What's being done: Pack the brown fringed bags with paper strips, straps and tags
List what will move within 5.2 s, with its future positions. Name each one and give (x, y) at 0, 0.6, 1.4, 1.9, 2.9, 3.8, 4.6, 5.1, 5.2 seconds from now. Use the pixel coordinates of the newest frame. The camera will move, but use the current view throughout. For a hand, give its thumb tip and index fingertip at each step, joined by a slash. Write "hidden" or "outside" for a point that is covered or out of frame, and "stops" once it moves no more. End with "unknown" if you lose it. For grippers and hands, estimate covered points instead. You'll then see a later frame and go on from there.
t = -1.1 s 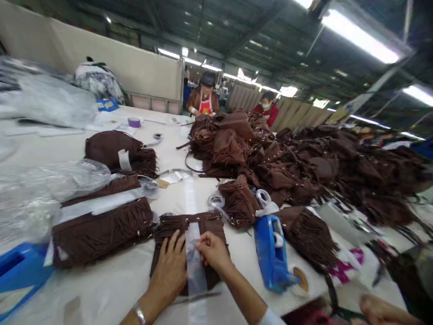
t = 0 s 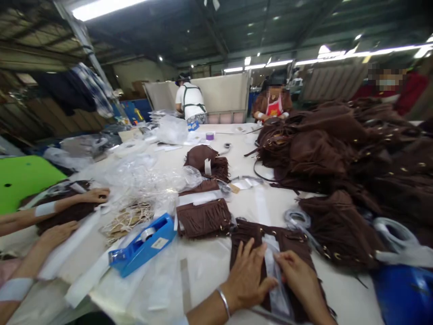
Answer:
brown fringed bag: (274, 271) (274, 271) (274, 271) (274, 271) (274, 271) (274, 271) (274, 271) (272, 256) (271, 255)
left hand: (278, 285)/(268, 246) (286, 298)/(273, 249) (277, 282)/(281, 256) (276, 282)/(276, 253) (283, 289)/(277, 253) (264, 273)/(271, 251) (272, 279)/(277, 254) stops
right hand: (278, 254)/(280, 263) (280, 255)/(280, 263) (286, 257)/(285, 257) outside outside outside outside (318, 299)/(325, 320) (318, 301)/(324, 317)

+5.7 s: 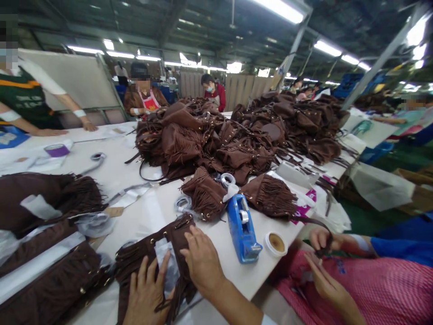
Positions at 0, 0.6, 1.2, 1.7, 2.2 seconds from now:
brown fringed bag: (159, 266) (168, 271) (159, 276) (161, 270) (161, 276)
left hand: (168, 283)/(168, 257) (171, 290)/(168, 256) (165, 300)/(152, 263) (143, 277)/(143, 254) (147, 258)/(137, 241)
right hand: (187, 251)/(187, 235) (178, 262)/(184, 235) (150, 265)/(146, 249) (159, 261)/(147, 251) (152, 262)/(143, 250)

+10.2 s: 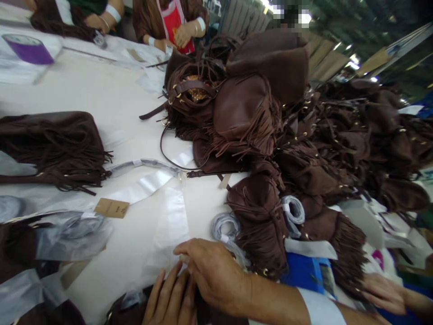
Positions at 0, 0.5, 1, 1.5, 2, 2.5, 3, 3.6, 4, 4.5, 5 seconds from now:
brown fringed bag: (176, 311) outside outside outside outside outside outside outside outside outside outside
left hand: (190, 307)/(194, 287) (194, 306)/(195, 269) (189, 323)/(201, 285) outside outside outside outside outside outside outside outside
right hand: (187, 266)/(172, 256) (205, 290)/(193, 269) outside outside outside outside outside outside outside outside outside

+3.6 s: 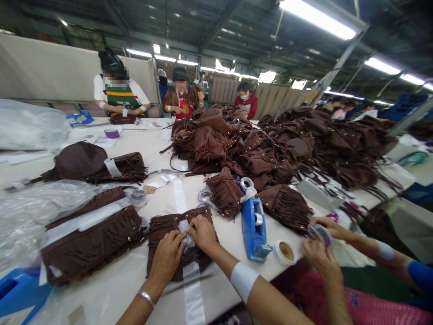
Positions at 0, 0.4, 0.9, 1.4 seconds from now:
right hand: (187, 230)/(190, 230) (188, 228)/(191, 229) (194, 258)/(192, 247) (207, 260)/(199, 246)

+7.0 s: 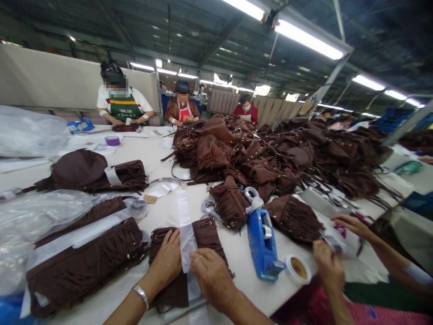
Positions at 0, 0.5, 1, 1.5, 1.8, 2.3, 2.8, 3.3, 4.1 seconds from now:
white paper strip: (187, 238) (189, 243) stops
left hand: (179, 254)/(191, 238) (184, 251)/(186, 247) (182, 247)/(185, 241) (180, 248)/(186, 235) (181, 249)/(188, 244) (182, 248)/(187, 249) (190, 257)/(188, 251) (194, 270)/(197, 264) (190, 280)/(196, 265)
right hand: (195, 268)/(187, 263) (195, 282)/(192, 281) (197, 285)/(193, 283) (197, 286)/(194, 284) (198, 287)/(195, 285) (198, 296)/(196, 288) (196, 309)/(195, 288) (200, 315)/(196, 285) (203, 306)/(199, 293)

